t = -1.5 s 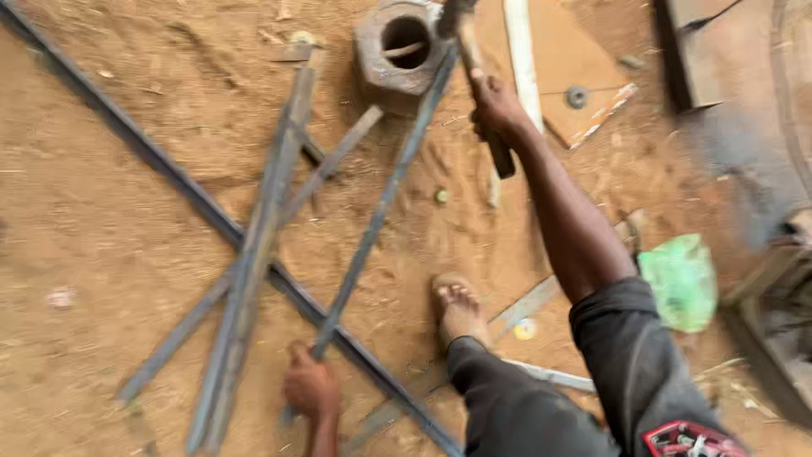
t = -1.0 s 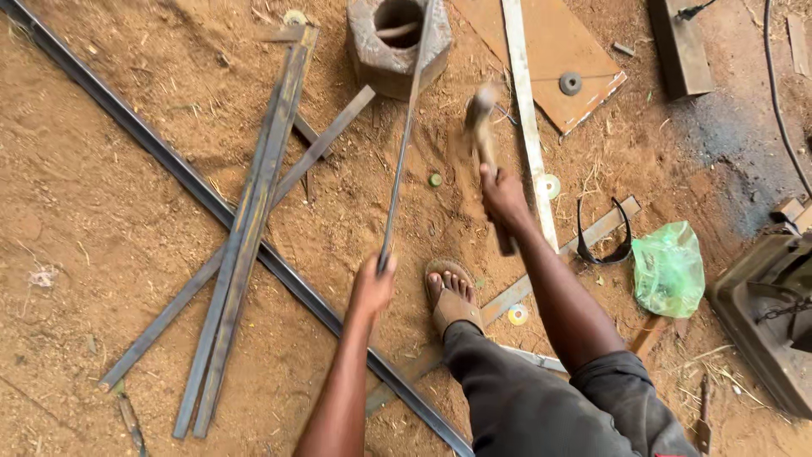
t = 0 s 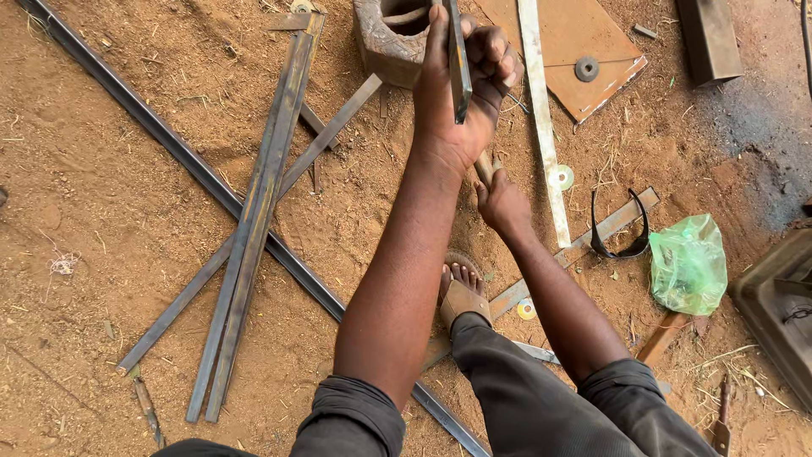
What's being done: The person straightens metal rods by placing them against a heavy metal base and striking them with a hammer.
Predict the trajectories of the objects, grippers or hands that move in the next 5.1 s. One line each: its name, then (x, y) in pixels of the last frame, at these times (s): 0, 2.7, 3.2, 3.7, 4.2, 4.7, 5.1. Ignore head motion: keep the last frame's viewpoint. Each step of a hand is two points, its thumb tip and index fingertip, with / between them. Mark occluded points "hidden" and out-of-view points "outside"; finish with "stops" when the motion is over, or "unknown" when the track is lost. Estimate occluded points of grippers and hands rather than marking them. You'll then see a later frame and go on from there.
wooden-handled hammer: (485, 165) (580, 264) (578, 259) (579, 268) (577, 269) (565, 236) (545, 238)
flat grey steel bar: (457, 51) hidden (393, 100) (423, 183) (430, 180) (442, 49) outside
right hand: (480, 184)/(498, 179) (580, 271)/(587, 280) (577, 270)/(585, 276) (576, 277)/(586, 284) (573, 279)/(581, 288) (559, 246)/(559, 249) (541, 254)/(554, 254)

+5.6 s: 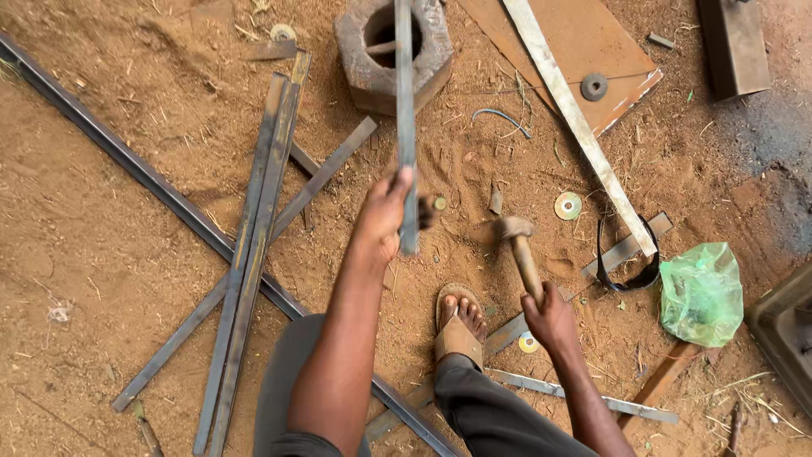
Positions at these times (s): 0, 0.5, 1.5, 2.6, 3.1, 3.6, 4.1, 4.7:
wooden-handled hammer: (529, 277) (511, 159) (444, 55) (460, 102) (456, 93) (455, 103) (453, 59) (442, 32)
flat grey steel bar: (406, 114) (392, 136) (399, 172) (404, 97) (411, 74) (390, 123) (388, 169) (396, 188)
left hand: (409, 166)/(419, 177) (382, 262)/(391, 283) (386, 321)/(393, 343) (377, 122)/(403, 149) (365, 64)/(406, 94) (395, 227)/(382, 217) (380, 324)/(390, 347) (381, 351)/(389, 376)
right hand: (525, 299)/(538, 291) (499, 191)/(504, 197) (432, 53)/(442, 61) (451, 110)/(463, 121) (440, 124)/(459, 114) (447, 115)/(461, 118) (447, 44)/(450, 45) (424, 12)/(435, 13)

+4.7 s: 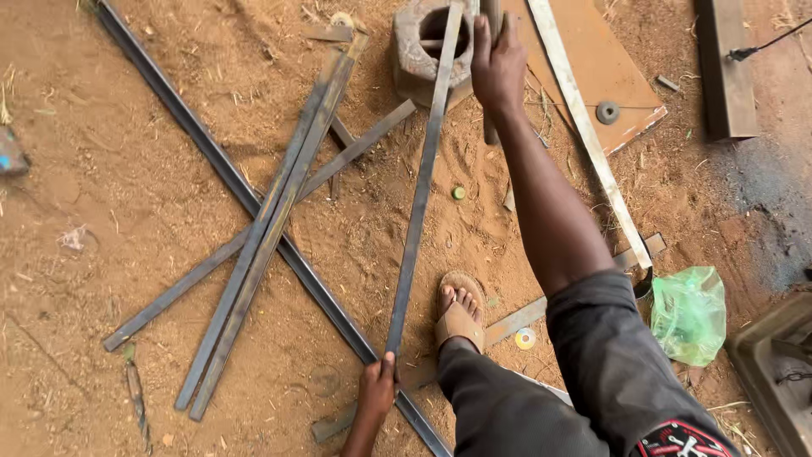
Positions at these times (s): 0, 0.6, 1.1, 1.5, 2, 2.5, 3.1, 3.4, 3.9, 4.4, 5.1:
wooden-handled hammer: (491, 44) (484, 112) (488, 107) (494, 116) (499, 27) (497, 100) (514, 217) (515, 217) (513, 218) (511, 218) (510, 100)
flat grey steel bar: (421, 190) (443, 154) (452, 95) (426, 156) (410, 190) (411, 177) (469, 167) (464, 184) stops
flat blue-grey steel bar: (261, 226) (261, 226) (261, 226) (261, 226) (261, 226) (261, 226) (261, 226) (261, 226) (257, 234) (281, 208) (360, 237)
left hand: (389, 353)/(396, 379) (428, 215)/(444, 235) (444, 78)/(487, 100) (406, 255)/(423, 265) (387, 346)/(397, 368) (382, 316)/(383, 332) (409, 281)/(400, 285) (283, 294)/(229, 299) (249, 307)/(232, 318) (281, 305)/(280, 318) (347, 326)/(343, 341)
right hand: (478, 23)/(485, 27) (473, 114)/(481, 123) (476, 125)/(482, 128) (485, 124)/(487, 131) (494, 12)/outside (492, 110)/(493, 119) (507, 218)/(512, 231) (507, 218)/(513, 230) (507, 220)/(517, 227) (503, 220)/(509, 229) (527, 65)/(527, 45)

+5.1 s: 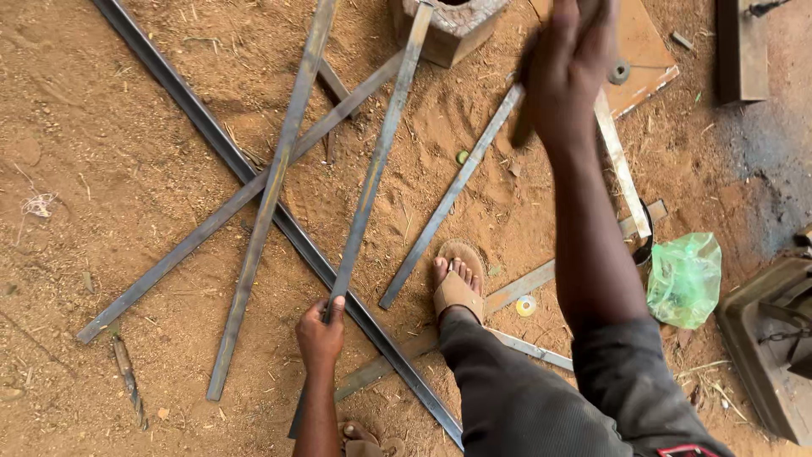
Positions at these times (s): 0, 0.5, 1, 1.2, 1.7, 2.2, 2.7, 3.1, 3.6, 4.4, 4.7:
wooden-handled hammer: (539, 70) (490, 61) (485, 86) (509, 66) (483, 80) (518, 68) (509, 141) (536, 219) stops
flat blue-grey steel bar: (363, 209) (359, 228) (360, 240) (358, 227) (345, 228) (348, 220) (369, 195) (451, 124) (518, 58) (486, 53) (500, 54)
left hand: (341, 299)/(336, 313) (344, 290)/(336, 308) (344, 296)/(338, 312) (339, 295)/(333, 312) (316, 299)/(309, 299) (328, 303)/(313, 312) (358, 275)/(341, 271) (444, 106)/(452, 118) (505, 62)/(533, 82) (484, 37)/(508, 60) (494, 30)/(511, 69)
right hand: (564, 30)/(565, 7) (477, 41)/(479, 59) (477, 84)/(475, 104) (508, 45)/(497, 68) (470, 66)/(480, 76) (528, 3)/(517, 10) (510, 145)/(502, 161) (531, 213)/(532, 227) (523, 217)/(527, 227) stops

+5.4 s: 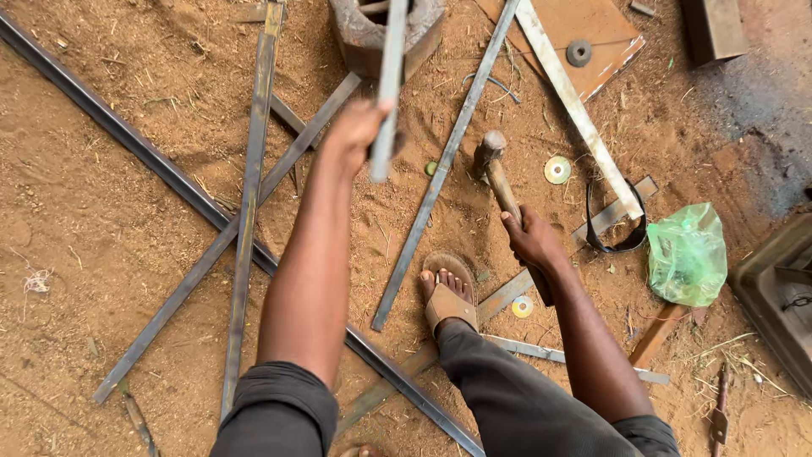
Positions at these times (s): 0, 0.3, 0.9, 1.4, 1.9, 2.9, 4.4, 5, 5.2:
wooden-handled hammer: (510, 209) (506, 230) (497, 22) (464, 20) (437, 30) (432, 76) (475, 163) (420, 24) (427, 19)
flat blue-grey steel bar: (390, 79) (377, 109) (386, 113) (378, 140) (371, 159) (372, 158) (368, 144) (378, 164) (379, 162)
left hand: (387, 103)/(400, 115) (374, 137)/(386, 151) (385, 185)/(397, 208) (377, 219)/(387, 244) (367, 248)/(374, 275) (366, 239)/(380, 248) (371, 203)/(383, 221) (373, 277)/(380, 299) (374, 281)/(384, 303)
right hand: (503, 218)/(508, 226) (504, 240)/(505, 247) (481, 33)/(478, 22) outside/(462, 0) (434, 7)/(435, 23) (428, 79)/(431, 96) (475, 177)/(474, 190) outside/(414, 3) (410, 1)/(422, 4)

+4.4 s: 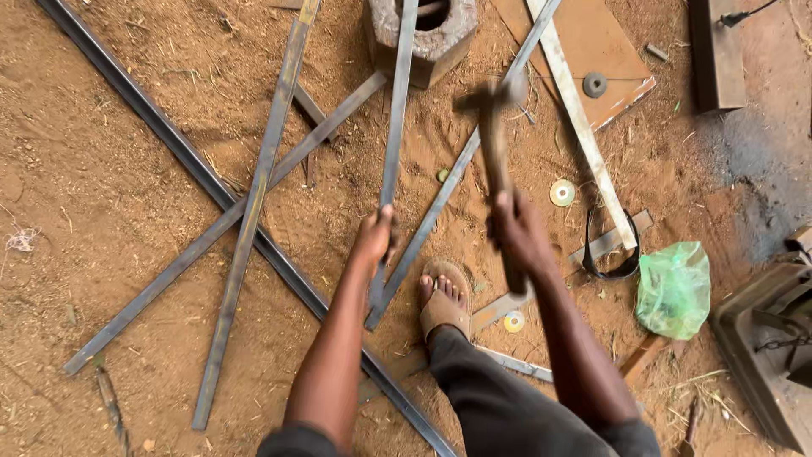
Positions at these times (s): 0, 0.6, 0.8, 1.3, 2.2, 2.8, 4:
wooden-handled hammer: (500, 178) (460, 36) (469, 32) (471, 97) (482, 98) (483, 100) (478, 86)
flat blue-grey steel bar: (393, 146) (399, 167) (401, 165) (408, 136) (441, 73) (399, 163) (413, 138)
left hand: (389, 205)/(398, 224) (380, 279)/(385, 302) (381, 282)/(389, 306) (392, 171)/(414, 187) (420, 11)/(454, 36) (379, 257)/(385, 290) (403, 188)/(417, 208)
right hand: (500, 191)/(494, 204) (457, 4)/(456, 15) (456, 13)/(465, 17) (462, 106)/(467, 114) (472, 107)/(482, 124) (476, 111)/(477, 124) (471, 93)/(478, 105)

